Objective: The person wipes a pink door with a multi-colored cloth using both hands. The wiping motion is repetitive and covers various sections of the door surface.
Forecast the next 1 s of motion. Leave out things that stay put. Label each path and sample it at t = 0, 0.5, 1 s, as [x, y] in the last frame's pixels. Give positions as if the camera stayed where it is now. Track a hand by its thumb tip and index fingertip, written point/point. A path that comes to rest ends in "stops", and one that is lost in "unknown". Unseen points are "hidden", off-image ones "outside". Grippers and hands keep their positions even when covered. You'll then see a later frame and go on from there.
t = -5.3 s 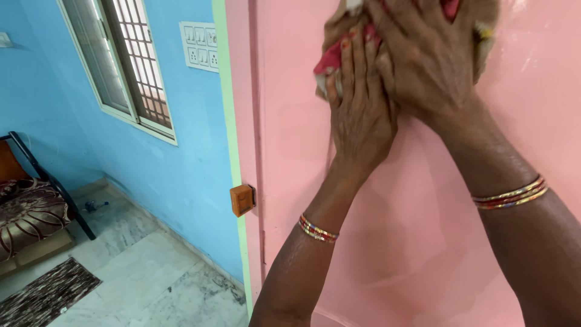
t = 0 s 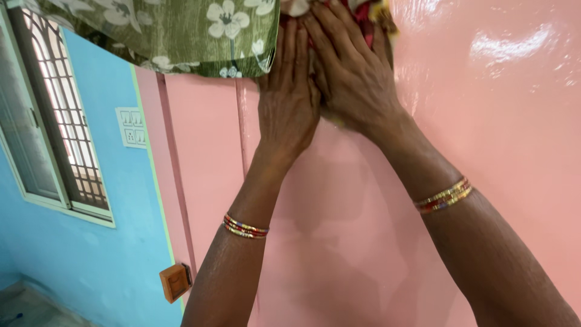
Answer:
multi-colored cloth: [331, 45] outside outside
left hand: [310, 78]/[299, 28] [339, 5]/outside outside

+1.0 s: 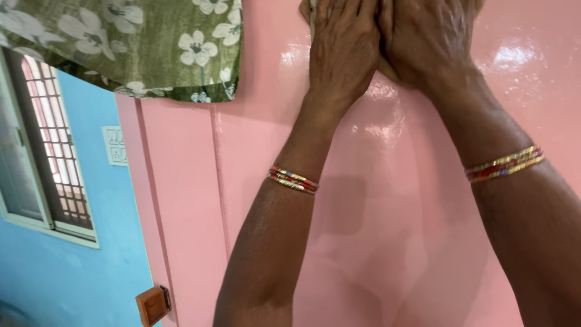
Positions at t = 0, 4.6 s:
multi-colored cloth: [386, 18] outside
left hand: [372, 24]/outside outside
right hand: [384, 24]/[393, 1] outside

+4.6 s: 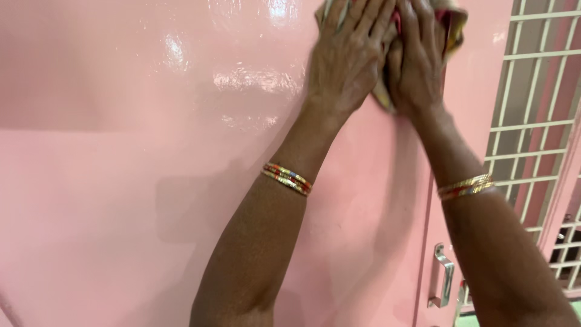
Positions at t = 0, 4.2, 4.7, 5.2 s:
multi-colored cloth: [390, 36] [479, 26] [485, 43] [491, 58]
left hand: [377, 37]/outside [472, 40]/outside unknown
right hand: [400, 45]/[404, 2] [491, 32]/outside unknown

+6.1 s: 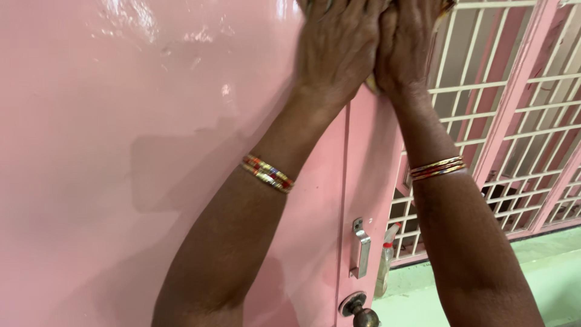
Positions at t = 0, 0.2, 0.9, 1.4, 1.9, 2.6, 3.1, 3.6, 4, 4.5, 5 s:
multi-colored cloth: [377, 18] [385, 35] [275, 124] [281, 18] [215, 64] [261, 28] outside outside [169, 13] outside hidden
left hand: [369, 28]/outside [381, 48]/[395, 1] [268, 151]/[273, 107] [281, 50]/outside [216, 96]/[212, 35] [252, 62]/[256, 2] outside outside [167, 56]/outside outside unknown
right hand: [396, 9]/outside [397, 39]/outside [288, 145]/[297, 103] [292, 42]/outside [237, 90]/[229, 26] [269, 52]/outside outside outside [186, 41]/outside outside unknown

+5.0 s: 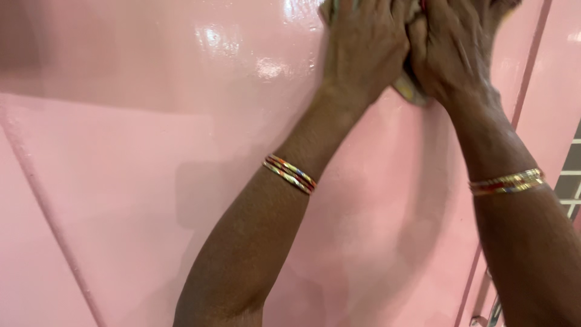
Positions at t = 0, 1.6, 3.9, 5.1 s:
multi-colored cloth: hidden [307, 63] [165, 19] [51, 32]

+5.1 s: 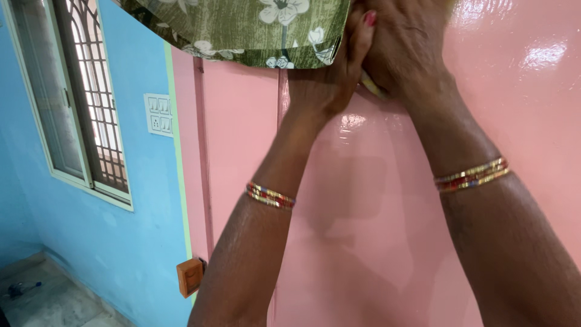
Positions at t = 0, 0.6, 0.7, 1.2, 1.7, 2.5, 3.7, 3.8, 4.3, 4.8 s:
multi-colored cloth: [377, 36] [350, 65] [345, 70] [324, 93] [345, 205] [354, 115] [461, 55] [452, 72] outside outside

